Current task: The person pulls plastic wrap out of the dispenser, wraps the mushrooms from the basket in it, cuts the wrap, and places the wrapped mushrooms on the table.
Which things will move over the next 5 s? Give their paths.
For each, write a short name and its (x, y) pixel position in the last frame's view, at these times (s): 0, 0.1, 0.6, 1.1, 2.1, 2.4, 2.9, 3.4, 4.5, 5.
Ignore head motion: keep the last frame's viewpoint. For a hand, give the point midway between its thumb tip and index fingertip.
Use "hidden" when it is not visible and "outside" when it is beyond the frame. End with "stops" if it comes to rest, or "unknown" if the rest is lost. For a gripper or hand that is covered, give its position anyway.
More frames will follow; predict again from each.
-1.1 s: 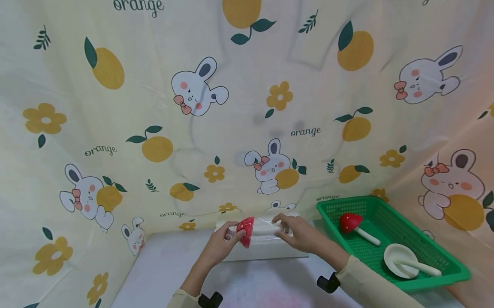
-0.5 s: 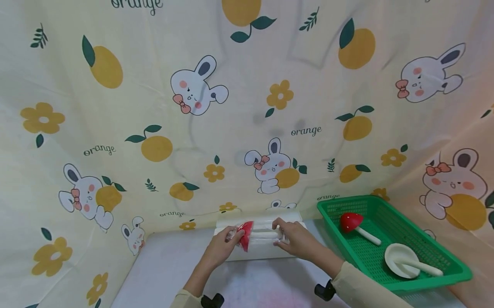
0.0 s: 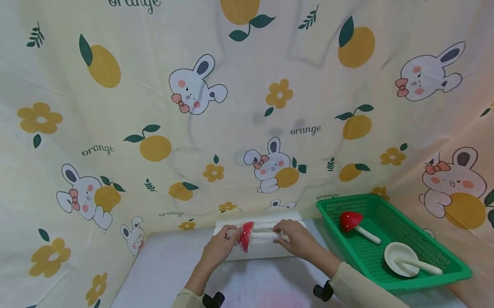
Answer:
red-capped toy mushroom: (252, 235) (252, 235) (252, 231) (251, 228) (251, 219) (251, 216) (252, 218) (254, 235) (259, 262) (259, 264)
sheet of clear plastic wrap: (261, 233) (261, 233) (259, 230) (260, 229) (259, 222) (259, 221) (260, 221) (261, 235) (266, 262) (266, 264)
left hand: (243, 229) (243, 227) (248, 233) (249, 228) (247, 218) (247, 217) (249, 218) (251, 237) (257, 263) (257, 264)
right hand: (278, 237) (278, 237) (277, 233) (277, 233) (277, 219) (278, 218) (280, 219) (281, 237) (287, 263) (287, 265)

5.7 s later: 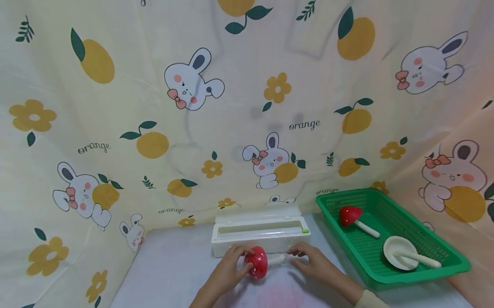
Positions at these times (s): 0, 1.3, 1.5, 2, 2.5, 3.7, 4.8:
left hand: (258, 260) (266, 235) (266, 232) (274, 230) (288, 227) (305, 228) (306, 232)
right hand: (294, 256) (307, 232) stops

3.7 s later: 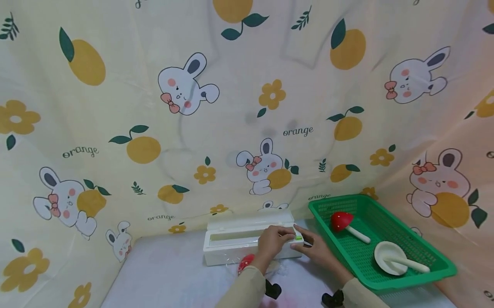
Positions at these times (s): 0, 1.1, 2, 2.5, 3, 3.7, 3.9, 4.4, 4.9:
green slide cutter of the wrap dispenser: (299, 238) (298, 238) (291, 238) (289, 239) (286, 240) (261, 241) (256, 242) (250, 243) (227, 245)
left hand: (298, 234) (300, 237) (294, 238) (290, 238) (287, 239) (264, 241) (258, 242) (252, 242) (230, 245)

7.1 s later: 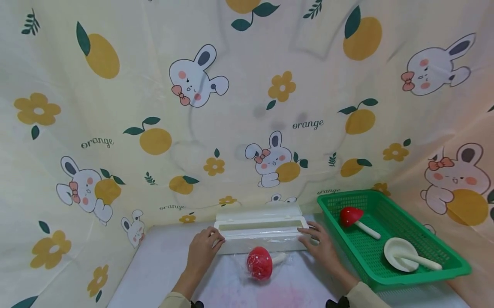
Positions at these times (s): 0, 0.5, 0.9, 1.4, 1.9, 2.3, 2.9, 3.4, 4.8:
sheet of clear plastic wrap: (264, 253) (265, 255) (267, 259) (268, 263) stops
left hand: (228, 241) (233, 242) (236, 245) (245, 254) (258, 262) (257, 261) (255, 260) stops
right hand: (304, 234) (306, 238) (308, 246) (303, 262) (299, 257) (288, 261) (282, 262) (284, 263) (287, 262)

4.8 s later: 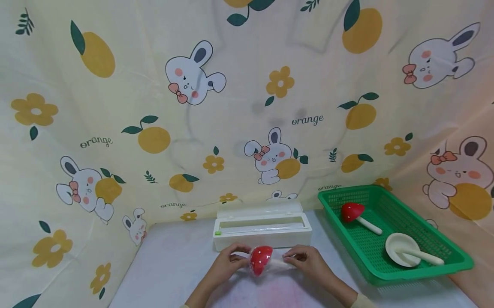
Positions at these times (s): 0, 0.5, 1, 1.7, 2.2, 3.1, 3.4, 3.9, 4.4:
red-capped toy mushroom: (265, 261) (262, 264) (259, 258) (261, 257) (255, 256) stops
sheet of clear plastic wrap: (268, 262) (265, 264) (263, 259) (264, 258) (260, 258) stops
left hand: (254, 254) (252, 254) (247, 247) (251, 250) (244, 247) stops

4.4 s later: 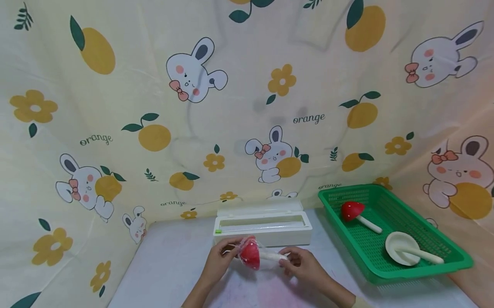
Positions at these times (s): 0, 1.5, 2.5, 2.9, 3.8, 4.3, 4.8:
red-capped toy mushroom: (255, 255) (250, 251) (243, 244) (226, 239) (193, 232) (197, 233) (201, 235)
sheet of clear plastic wrap: (259, 256) (254, 253) (246, 248) (228, 244) (194, 238) (197, 238) (201, 241)
left hand: (246, 243) (240, 241) (237, 238) (223, 232) (192, 224) (197, 225) (203, 227)
right hand: (283, 259) (278, 262) (269, 262) (280, 254) (299, 220) stops

